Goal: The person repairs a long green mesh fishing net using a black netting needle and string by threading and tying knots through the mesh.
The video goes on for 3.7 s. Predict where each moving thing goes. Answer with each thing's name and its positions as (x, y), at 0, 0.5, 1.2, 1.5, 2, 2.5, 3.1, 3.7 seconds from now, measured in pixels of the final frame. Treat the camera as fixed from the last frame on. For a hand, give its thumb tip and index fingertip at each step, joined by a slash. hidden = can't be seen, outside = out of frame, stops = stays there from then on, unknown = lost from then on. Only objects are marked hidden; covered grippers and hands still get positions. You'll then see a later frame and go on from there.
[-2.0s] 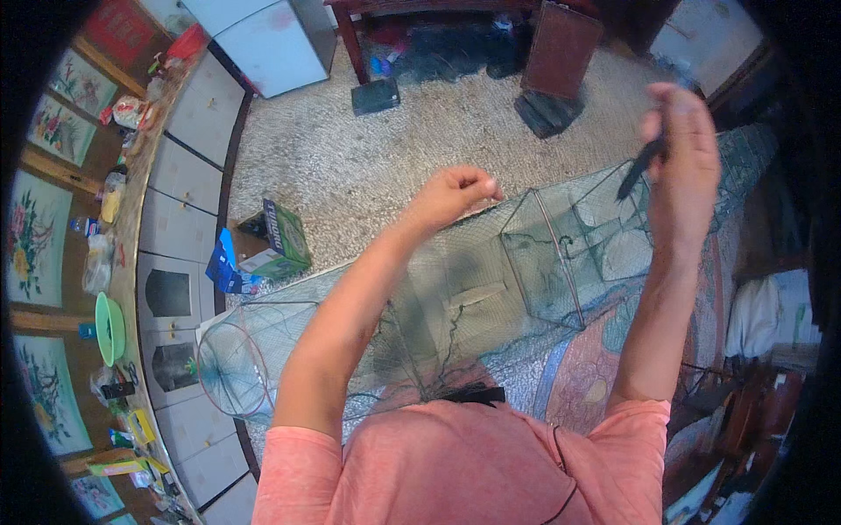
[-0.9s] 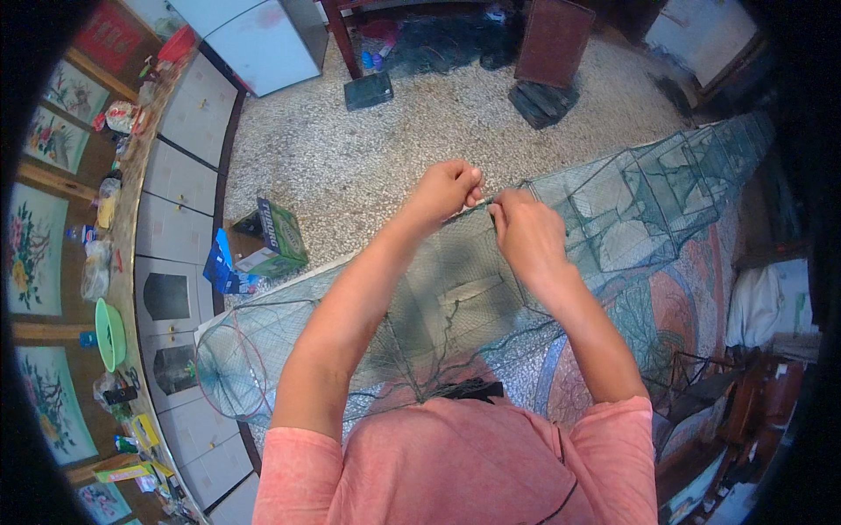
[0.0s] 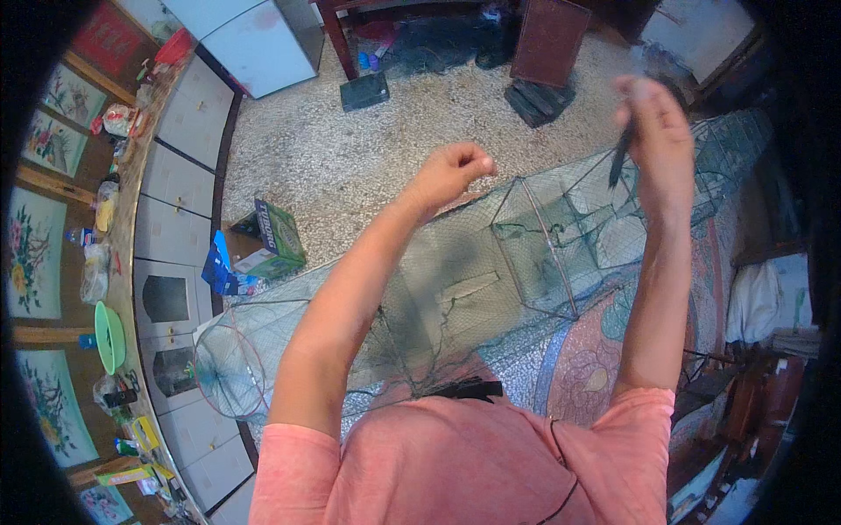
black netting needle: (627, 136) (562, 148) (491, 164) (493, 145) (583, 186) (541, 176) (502, 169) (602, 89)
left hand: (493, 164)/(490, 170) (482, 152)/(486, 162) (484, 140)/(489, 151) (485, 154)/(488, 157) (494, 145)/(491, 157) (494, 153)/(497, 162) (492, 138)/(497, 148) (523, 184)/(526, 182)
right hand: (636, 88)/(616, 84) (517, 223)/(526, 227) (491, 173)/(501, 177) (496, 114)/(493, 112) (563, 139)/(553, 140) (510, 207)/(526, 214) (502, 175)/(511, 173) (635, 44)/(624, 47)

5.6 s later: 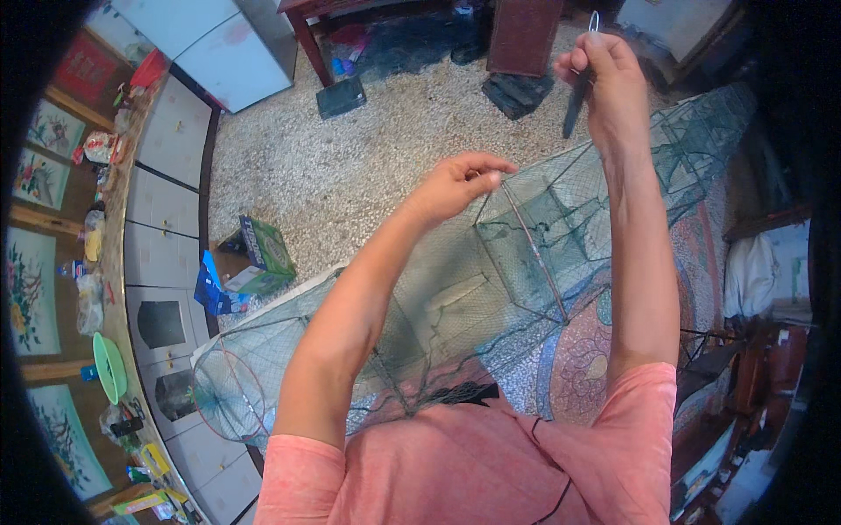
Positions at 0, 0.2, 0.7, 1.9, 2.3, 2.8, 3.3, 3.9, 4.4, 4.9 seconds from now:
black netting needle: (581, 81) (563, 115) (528, 177) hidden hidden hidden hidden hidden hidden hidden
left hand: (501, 173)/(504, 172) (479, 160)/(484, 167) (473, 166)/(476, 172) (480, 163)/(485, 154) (482, 182)/(481, 180) (477, 245)/(470, 239) (520, 272)/(499, 244) (481, 209)/(488, 203) (491, 213)/(497, 189) (500, 222)/(503, 195)
right hand: (590, 33)/(579, 40) (548, 119)/(541, 114) (539, 178)/(531, 175) (390, 152)/(400, 153) (552, 174)/(562, 169) (525, 204)/(525, 200) (540, 276)/(536, 266) (530, 296)/(529, 279) (528, 285)/(524, 270) (507, 148)/(501, 147)

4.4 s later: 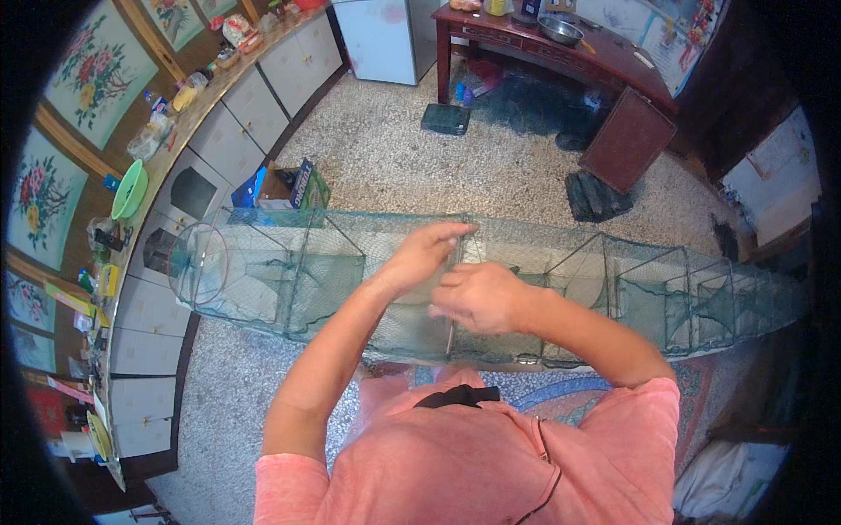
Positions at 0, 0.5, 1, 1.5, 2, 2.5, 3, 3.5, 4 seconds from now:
black netting needle: hidden hidden hidden hidden (698, 155) (506, 217) (501, 219) (485, 223) (458, 221)
left hand: (456, 244)/(473, 229) (460, 256)/(474, 235) (466, 255)/(472, 233) (459, 252)/(455, 236) (467, 254)/(477, 209) (467, 252)/(457, 231) (468, 253)/(455, 228) (461, 257)/(451, 240) (455, 249)/(452, 235)
right hand: (442, 312)/(449, 301) (501, 201)/(497, 197) (456, 214)/(455, 204) (387, 201)/(395, 204) (771, 112)/(755, 105) (509, 216)/(506, 212) (492, 219)/(492, 217) (454, 227)/(458, 220) (414, 224)/(411, 216)

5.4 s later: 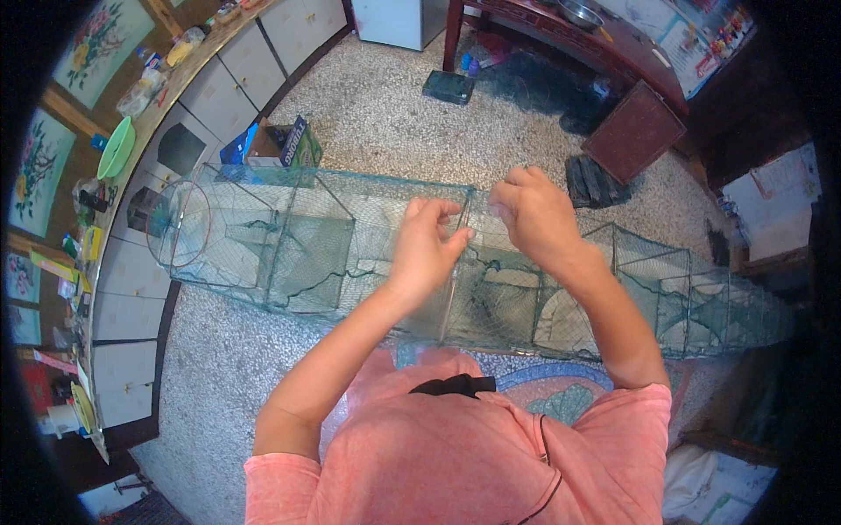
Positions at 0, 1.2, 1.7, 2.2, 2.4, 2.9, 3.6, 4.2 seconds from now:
black netting needle: (506, 209) (494, 206) (691, 140) (517, 211) (504, 219) (462, 221) (485, 228) (504, 234)
left hand: (467, 233)/(455, 210) (458, 234)/(451, 219) (467, 233)/(465, 177) (461, 244)/(458, 227) (463, 245)/(454, 220) (457, 249)/(452, 233) (471, 247)/(476, 201) (464, 255)/(452, 236)
right hand: (508, 208)/(506, 207) (450, 205)/(452, 197) (754, 101)/(727, 60) (526, 205)/(521, 203) (513, 218)/(507, 218) (455, 219)/(457, 214) (711, 73)/(675, 66) (512, 231)/(507, 228)

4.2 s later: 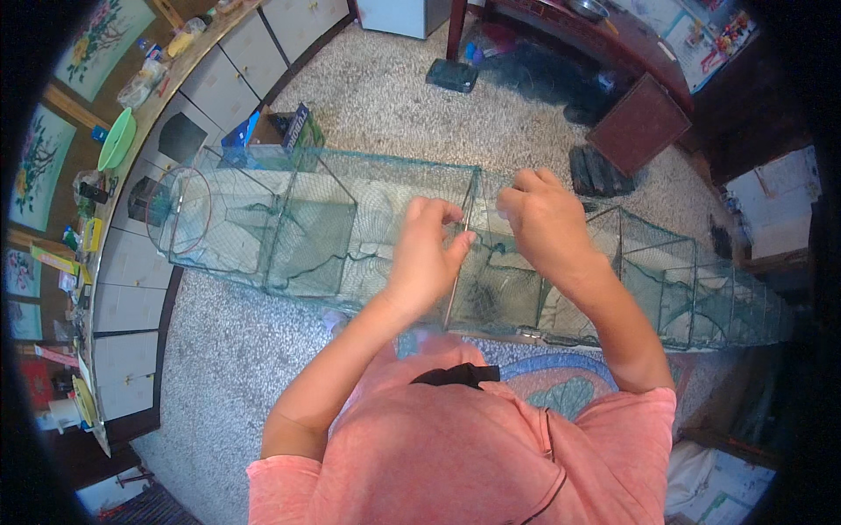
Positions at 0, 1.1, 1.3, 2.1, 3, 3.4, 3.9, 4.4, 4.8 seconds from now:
black netting needle: (510, 214) (543, 74) (606, 119) (491, 214) (600, 163) (534, 220) (493, 253) (476, 244) (475, 267)
left hand: (468, 236)/(456, 216) (464, 232)/(443, 196) (474, 240)/(475, 202) (461, 247)/(448, 225) (468, 238)/(471, 209) (443, 252)/(446, 245) (451, 287)/(442, 269) (432, 275)/(431, 271) (424, 274)/(428, 269)
right hand: (518, 211)/(513, 208) (534, 11)/(516, 23) (611, 69)/(591, 63) (476, 218)/(477, 202) (547, 157)/(550, 140) (600, 201)/(597, 206) (470, 263)/(489, 258) (456, 259)/(472, 259) (465, 281)/(465, 257)

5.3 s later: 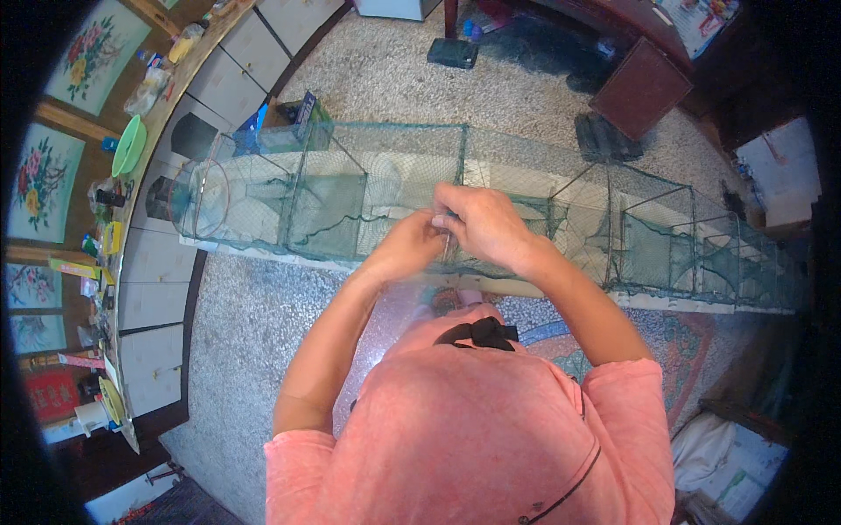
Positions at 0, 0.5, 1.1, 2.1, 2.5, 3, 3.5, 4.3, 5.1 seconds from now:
black netting needle: (449, 214) (450, 212) (519, 160) (483, 218) (483, 216) (491, 195) (501, 177) (459, 172) (745, 188)
left hand: (445, 240)/(451, 227) (421, 219)/(424, 225) (457, 238)/(464, 233) (451, 231)/(442, 206) (448, 242)/(439, 207) (450, 242)/(437, 177) (457, 245)/(446, 170) (463, 241)/(452, 185) (460, 232)/(470, 174)
right hand: (437, 222)/(447, 211) (445, 221)/(446, 211) (485, 160)/(483, 150) (462, 224)/(475, 218) (461, 223)/(476, 217) (476, 195)/(488, 182) (507, 177)/(500, 173) (407, 158)/(413, 158) (783, 141)/(765, 110)

